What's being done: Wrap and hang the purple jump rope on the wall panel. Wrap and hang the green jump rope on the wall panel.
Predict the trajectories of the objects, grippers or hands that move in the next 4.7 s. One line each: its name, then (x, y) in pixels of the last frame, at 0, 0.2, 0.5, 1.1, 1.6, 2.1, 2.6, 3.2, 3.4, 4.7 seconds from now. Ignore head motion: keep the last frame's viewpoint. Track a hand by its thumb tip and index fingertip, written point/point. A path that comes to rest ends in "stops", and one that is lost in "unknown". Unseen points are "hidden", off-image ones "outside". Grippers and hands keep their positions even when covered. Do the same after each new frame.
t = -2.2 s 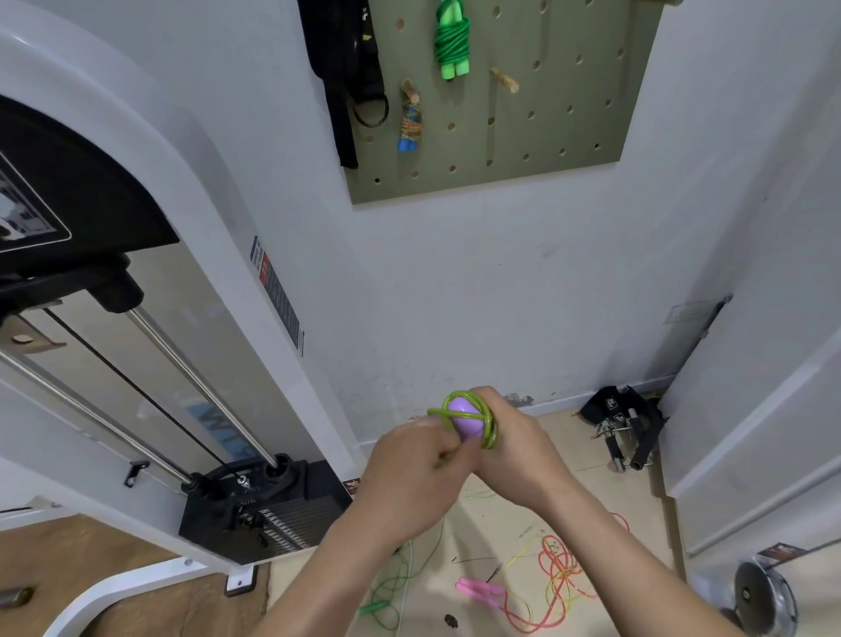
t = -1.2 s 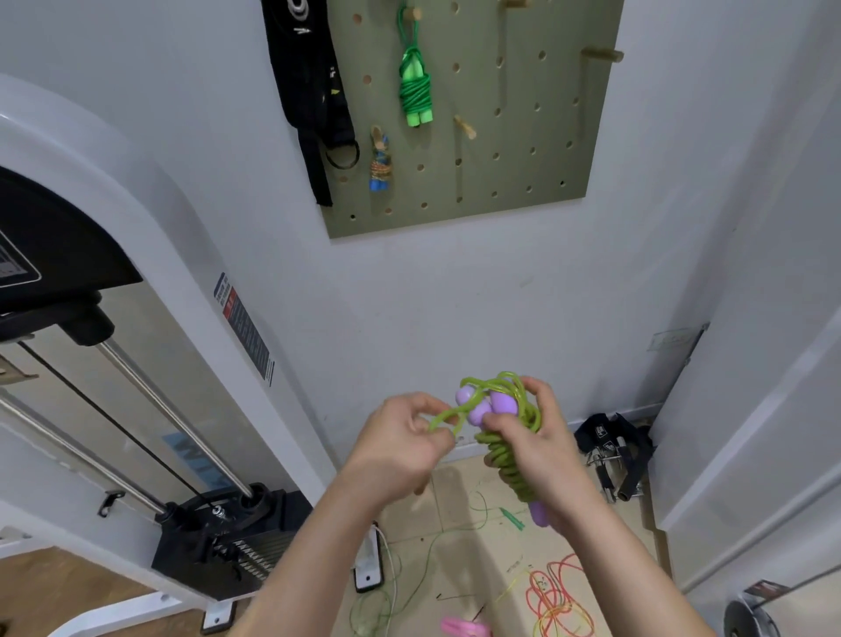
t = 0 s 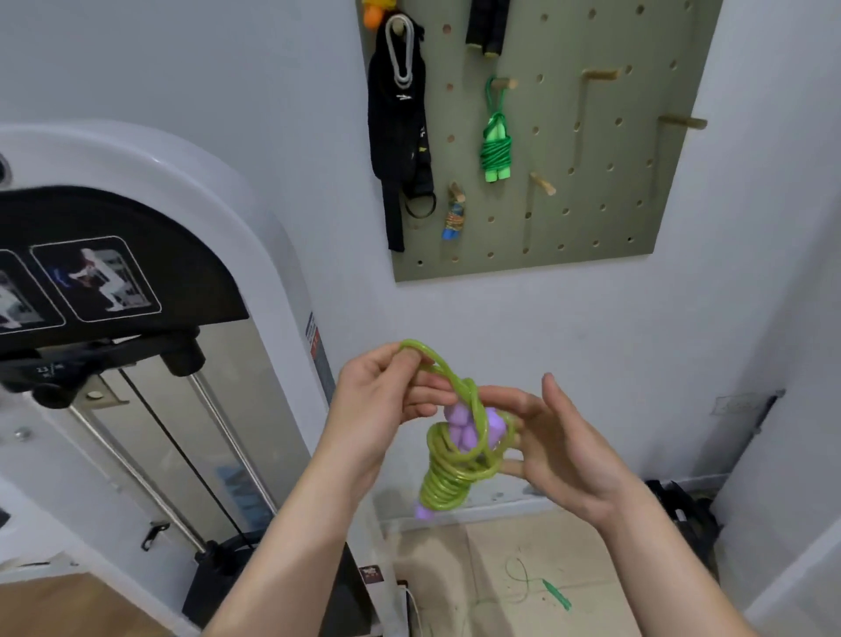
purple-handled jump rope with lime cord: (463, 449) (446, 422) (476, 379) (554, 256) (565, 233) (544, 227) (540, 227) stops
left hand: (413, 351)/(436, 365) (409, 326)/(434, 328) (426, 279)/(442, 251) (527, 181)/(541, 166) (543, 186)/(563, 180) (536, 197)/(540, 171) (538, 204)/(530, 172) (521, 256)/(538, 254) (493, 314)/(527, 307) outside
right hand: (526, 370)/(469, 390) (468, 343)/(439, 355) (454, 303)/(457, 323) (557, 198)/(551, 203) (565, 200)/(560, 203) (544, 190)/(544, 197) (534, 200)/(525, 186) (554, 234)/(545, 228) (526, 285)/(512, 285) outside

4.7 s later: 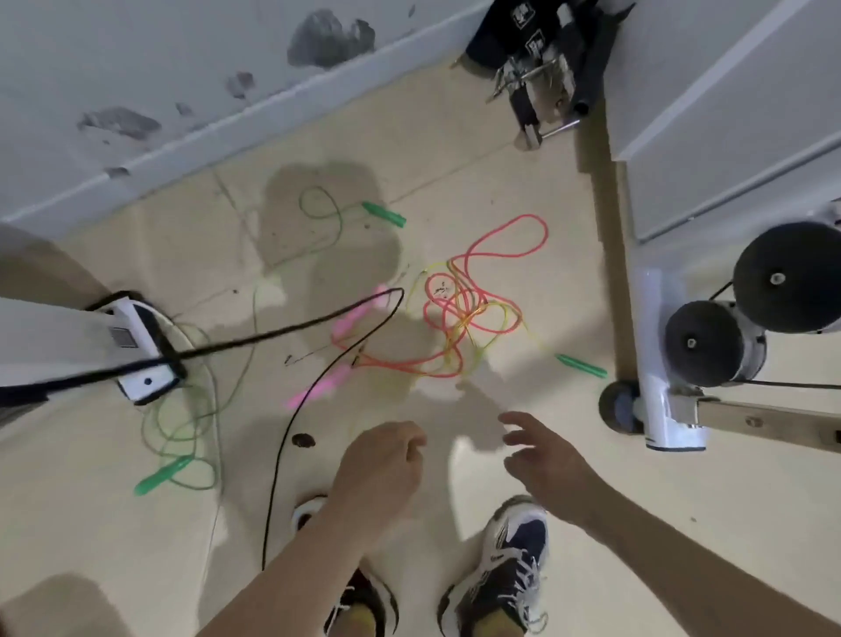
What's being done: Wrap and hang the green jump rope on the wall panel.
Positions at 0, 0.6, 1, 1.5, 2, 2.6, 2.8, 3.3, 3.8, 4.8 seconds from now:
green-handled jump rope with yellow cord: (493, 328) (479, 356) (629, 163) hidden hidden hidden hidden hidden hidden hidden
left hand: (415, 436)/(429, 429) (447, 398)/(458, 401) (778, 194)/(633, 155) unknown
right hand: (510, 462)/(492, 423) (450, 393)/(445, 395) (727, 12)/outside unknown

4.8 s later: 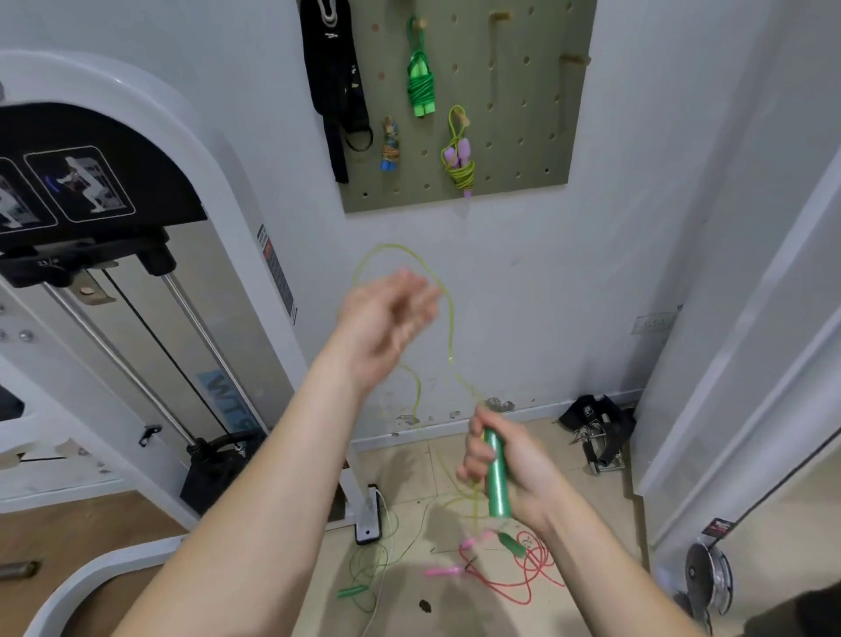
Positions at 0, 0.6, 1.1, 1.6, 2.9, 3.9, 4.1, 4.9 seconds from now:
green-handled jump rope with yellow cord: (489, 453) (510, 355) (467, 450) (471, 430) (421, 382) (353, 352) (337, 353) (294, 310)
left hand: (413, 276)/(425, 280) (493, 422)/(497, 465) (390, 256)/(404, 275) (367, 289)/(391, 298) (412, 314)/(408, 343) (335, 360)/(335, 364) (337, 355)/(331, 340) (317, 294)/(289, 313)
right hand: (471, 407)/(478, 428) (517, 299)/(488, 302) (454, 378)/(417, 397) (431, 370)/(407, 365) (396, 386)/(392, 397) (340, 367)/(358, 367) (331, 369)/(347, 369) (290, 316)/(300, 299)

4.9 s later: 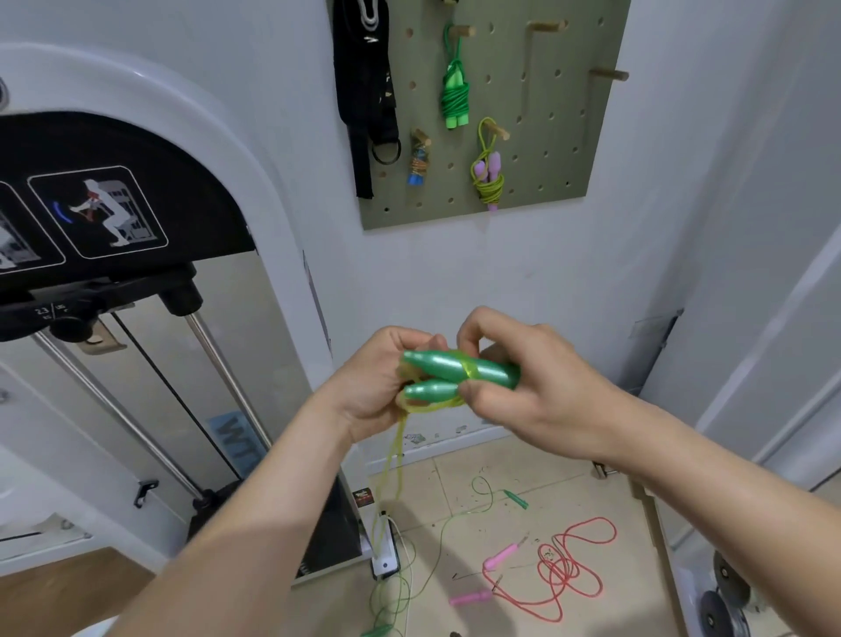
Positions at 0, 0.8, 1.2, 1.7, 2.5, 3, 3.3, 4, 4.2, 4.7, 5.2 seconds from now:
green-handled jump rope with yellow cord: (459, 377) (497, 377) (490, 412) (492, 400) (523, 333) (495, 362) (507, 396) (508, 419) (481, 396) (467, 364) (478, 362)
left hand: (467, 351)/(452, 381) (453, 421)/(454, 421) (475, 393)/(469, 382) (487, 376)/(495, 368) (501, 389)/(508, 377) (457, 446)/(467, 438) (504, 396)/(483, 385) (519, 356)/(507, 388) (506, 328)/(507, 398) (468, 384)/(471, 400) (495, 381)/(470, 401)
right hand: (467, 388)/(476, 366) (492, 393)/(522, 368) (486, 427)/(513, 393) (494, 391)/(529, 377) (560, 299)/(563, 332) (523, 325)/(540, 358) (492, 347)/(532, 369) (492, 322)/(533, 365) (493, 306)/(511, 344) (512, 317)/(513, 344) (500, 310)/(517, 337)

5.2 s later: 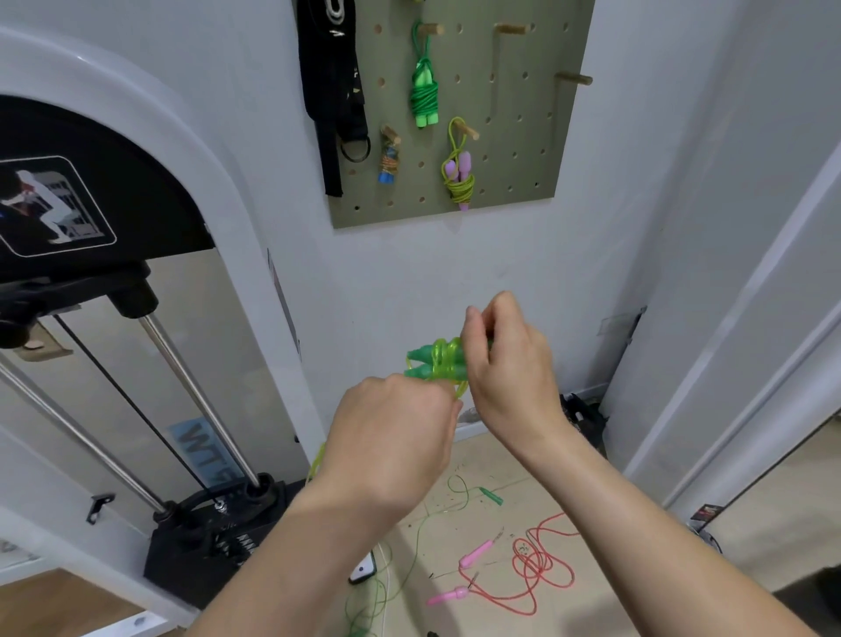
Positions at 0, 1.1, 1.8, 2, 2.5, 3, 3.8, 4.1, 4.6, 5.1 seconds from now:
green-handled jump rope with yellow cord: (445, 361) (431, 392) (438, 388) (444, 401) (442, 432) (430, 422) (452, 377) (426, 356) (445, 377) (433, 428)
left hand: (462, 380)/(438, 401) (440, 354)/(453, 380) (459, 415)/(448, 424) (448, 452)/(424, 453) (448, 384)/(445, 396) (433, 361)/(451, 404) (478, 402)/(465, 437) (417, 350)/(449, 402) (447, 401)/(442, 417) (448, 382)/(443, 384)
right hand: (467, 308)/(484, 336) (456, 317)/(456, 362) (472, 335)/(479, 368) (451, 350)/(468, 377) (428, 347)/(456, 387) (436, 330)/(439, 367) (488, 329)/(481, 366) (445, 368)/(450, 356) (459, 387)/(462, 364) (456, 413)/(440, 399)

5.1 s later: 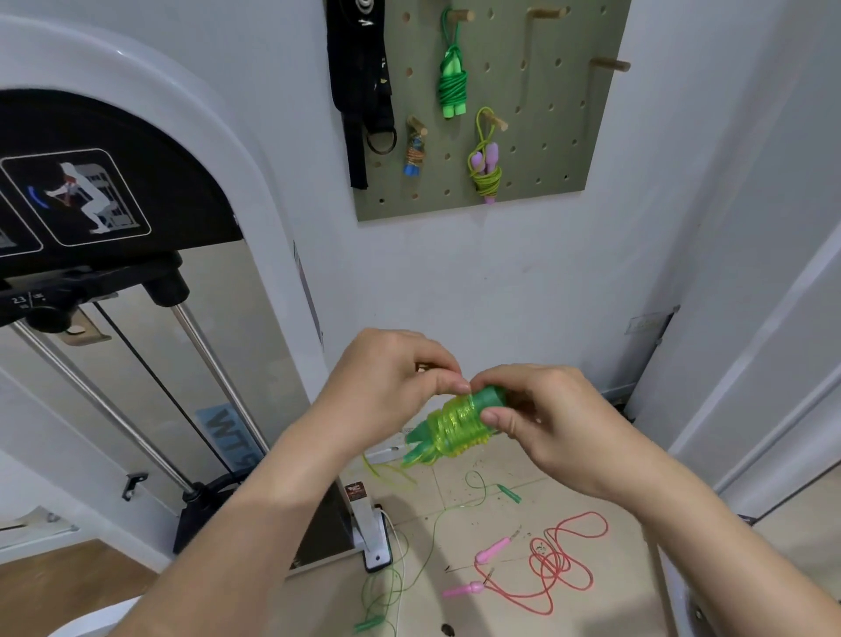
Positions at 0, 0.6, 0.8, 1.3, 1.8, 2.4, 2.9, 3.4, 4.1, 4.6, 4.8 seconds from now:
green-handled jump rope with yellow cord: (455, 426) (446, 386) (460, 374) (455, 404) (438, 458) (482, 379) (472, 405) (472, 436) (439, 430) (491, 393) (489, 402)
left hand: (471, 379)/(466, 381) (447, 407)/(469, 425) (462, 427)/(460, 442) (450, 416)/(419, 426) (457, 412)/(451, 423) (457, 420)/(449, 438) (456, 424)/(433, 420) (473, 418)/(474, 418) (440, 393)/(427, 399) (447, 413)/(451, 390) (459, 417)/(462, 400)
right hand: (479, 411)/(463, 396) (476, 381)/(477, 367) (490, 371)/(494, 361) (462, 402)/(466, 388) (458, 422)/(450, 414) (512, 378)/(511, 371) (497, 398)/(491, 392) (489, 417)/(483, 405) (412, 453)/(442, 445) (493, 368)/(459, 374) (488, 376)/(456, 383)

